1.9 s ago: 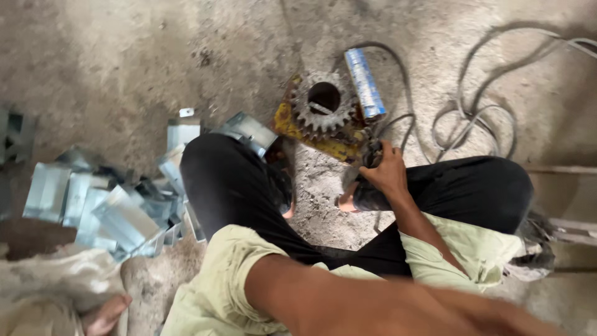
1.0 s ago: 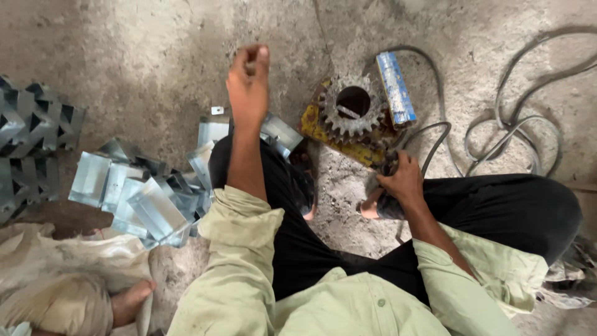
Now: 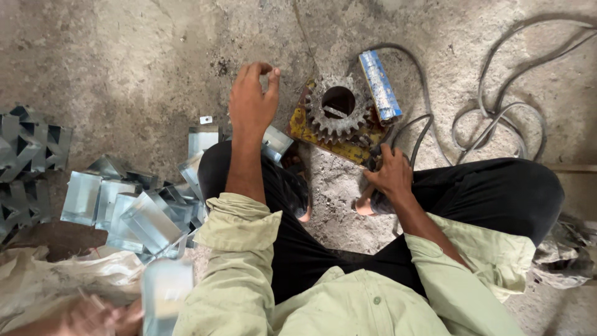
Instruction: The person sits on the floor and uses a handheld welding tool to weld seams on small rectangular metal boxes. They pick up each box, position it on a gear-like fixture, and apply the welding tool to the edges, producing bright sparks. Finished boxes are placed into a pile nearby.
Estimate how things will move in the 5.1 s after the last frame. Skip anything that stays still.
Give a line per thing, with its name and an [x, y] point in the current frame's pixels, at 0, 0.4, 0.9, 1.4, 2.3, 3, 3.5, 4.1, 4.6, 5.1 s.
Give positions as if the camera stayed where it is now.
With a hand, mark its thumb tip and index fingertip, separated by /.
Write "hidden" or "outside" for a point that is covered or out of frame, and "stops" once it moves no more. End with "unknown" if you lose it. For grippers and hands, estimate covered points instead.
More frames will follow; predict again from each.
welding electrode holder: [375, 159] [375, 159] [375, 158] [382, 149] [392, 142] [379, 147] [389, 142] [377, 149] [404, 145] [433, 142]
rectangular metal box: hidden [186, 201] [186, 201] [186, 188] [186, 177] [316, 85] [320, 116] [309, 93] [326, 94] [342, 96]
left hand: [276, 69]/[268, 69] [278, 68]/[270, 67] [281, 75]/[274, 70] [144, 161]/[120, 162] [185, 188]/[172, 194] [319, 126]/[329, 118] [319, 122]/[312, 97] [299, 93]/[278, 69] [334, 114]/[341, 86] [326, 101]/[329, 85]
right hand: [365, 173]/[382, 146] [364, 175]/[380, 151] [364, 174]/[383, 146] [369, 159]/[397, 141] [378, 151]/[393, 140] [368, 160]/[387, 136] [375, 148]/[398, 139] [368, 164]/[382, 135] [368, 161]/[376, 144] [411, 146]/[446, 135]

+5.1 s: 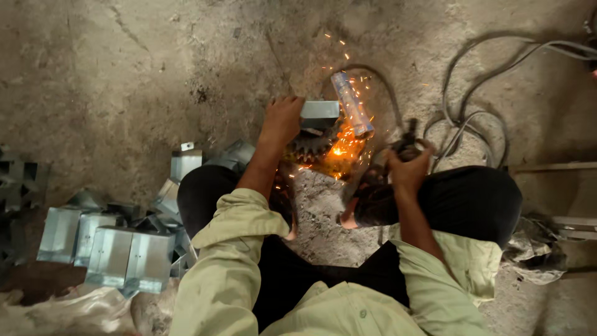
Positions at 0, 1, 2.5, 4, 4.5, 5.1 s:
welding electrode holder: [407, 147] [386, 139] [387, 135] [404, 131] stops
rectangular metal box: [312, 113] [301, 108] [300, 104] [301, 104] [300, 105] [291, 109]
left hand: [301, 119]/[302, 103] [300, 126]/[304, 111] [303, 128]/[304, 107] [304, 125]/[305, 110] [298, 113]/[291, 90] [278, 120]/[303, 104]
right hand: [386, 153]/[418, 140] [366, 151]/[395, 126] [367, 149]/[399, 123] [379, 142]/[418, 120] stops

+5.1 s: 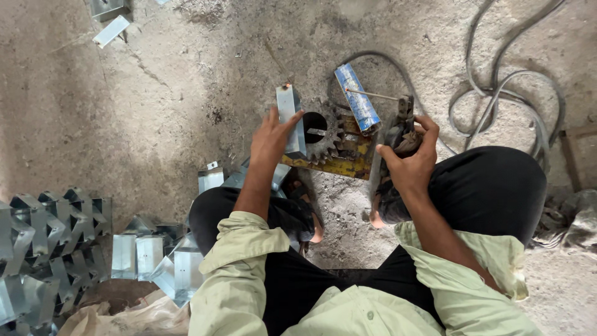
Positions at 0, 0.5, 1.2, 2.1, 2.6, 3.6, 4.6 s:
welding electrode holder: [402, 132] [400, 134] [378, 141] [379, 140] [380, 141] [379, 138] [393, 132]
rectangular metal box: [290, 120] [303, 112] [302, 114] [302, 114] [302, 115] [301, 113] [313, 111]
left hand: [279, 133]/[302, 113] [298, 123]/[292, 101] [305, 124]/[301, 99] [297, 120]/[287, 87] [298, 122]/[287, 88] [287, 104]/[279, 81] [314, 127]/[309, 107]
right hand: [380, 146]/[417, 117] [377, 148]/[412, 120] [360, 156]/[386, 124] [362, 155]/[389, 125] [362, 157]/[388, 124] [365, 153]/[385, 126] [372, 148]/[407, 119]

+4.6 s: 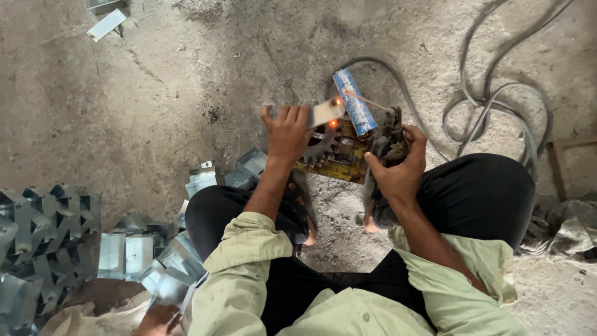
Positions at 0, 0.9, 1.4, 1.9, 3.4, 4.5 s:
welding electrode holder: [390, 139] [393, 141] [390, 143] [372, 143] [369, 144] [387, 134]
rectangular metal box: [311, 116] [312, 138] [299, 122] [295, 119] stops
left hand: [311, 131]/[306, 112] [291, 127]/[293, 124] [300, 127]/[299, 123] [297, 130]/[297, 122] [306, 152]/[303, 149] [310, 146]/[303, 131]
right hand: [369, 154]/[404, 127] [373, 155]/[410, 128] [371, 158]/[407, 131] [353, 160]/[381, 127] [354, 158]/[377, 130] [366, 148]/[397, 122]

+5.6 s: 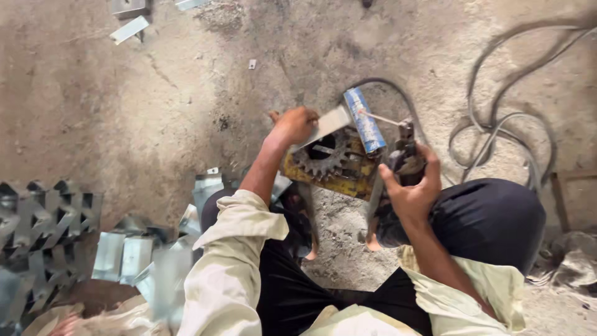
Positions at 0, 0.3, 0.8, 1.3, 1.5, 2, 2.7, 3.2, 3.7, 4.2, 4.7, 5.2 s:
welding electrode holder: [404, 155] [398, 157] [388, 159] [390, 157] [387, 157] [389, 158] [401, 153] [414, 152] [416, 154] [416, 155] [417, 157] [412, 153]
rectangular metal box: [319, 128] [320, 136] [319, 134] [319, 133] [319, 133] [319, 133] [319, 133] [325, 132] [324, 146] [312, 154] [297, 161] [292, 156]
left hand: [315, 123]/[317, 119] [319, 124]/[323, 122] [312, 113]/[312, 107] [275, 114]/[269, 106] [270, 111]/[268, 109] [271, 111]/[268, 109] [257, 106]/[244, 90] [334, 132]/[310, 95] [315, 145]/[320, 133] [318, 151]/[323, 134] [313, 153]/[321, 131] [307, 147]/[312, 131]
right hand: [383, 167]/[417, 146] [376, 168]/[410, 147] [371, 170]/[400, 146] [371, 168]/[398, 145] [370, 168]/[398, 146] [370, 168]/[397, 145] [378, 162]/[412, 142] [389, 158]/[426, 141] [391, 161]/[430, 144] [395, 164]/[432, 151] [396, 165]/[432, 149] [397, 161]/[431, 145]

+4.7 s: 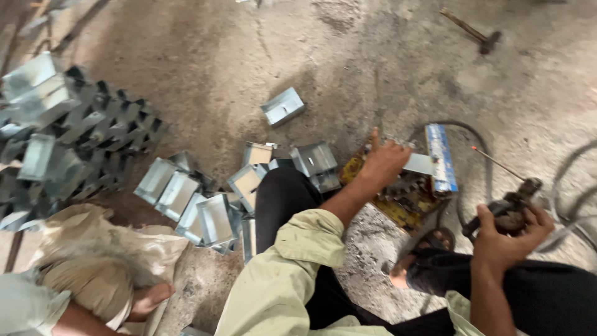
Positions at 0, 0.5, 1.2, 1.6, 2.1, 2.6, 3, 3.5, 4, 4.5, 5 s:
welding electrode holder: [509, 212] [509, 206] [544, 241] [525, 227] [520, 214] [572, 282] [592, 302] [516, 238] [471, 182] [462, 176] [457, 177]
rectangular metal box: [409, 162] [429, 154] [358, 85] [222, 10] [209, 19] stops
rectangular metal box: [283, 106] [283, 106] [283, 106] [283, 106] [283, 106] [283, 106] [279, 102] [313, 93] [383, 147] [395, 138] [391, 136]
rectangular metal box: [313, 159] [313, 159] [313, 159] [313, 159] [316, 146] [326, 149] stops
left hand: [391, 164]/[409, 147] [389, 156]/[401, 143] [349, 120]/[352, 110] [281, 106]/[271, 89] [310, 147]/[303, 145] [291, 124]/[292, 115] [285, 121]/[284, 118] [303, 109]/[300, 88] [374, 157]/[384, 133] [381, 147]/[393, 121] [380, 100]/[378, 89]
right hand: [481, 210]/[532, 211] [490, 207]/[534, 207] [578, 241]/[545, 229] [561, 232]/[524, 223] [550, 211]/[512, 210] [596, 259]/[559, 243] outside/[590, 252] [538, 234]/[507, 225] [442, 190]/[482, 178] [433, 186]/[482, 162] [431, 186]/[476, 160]

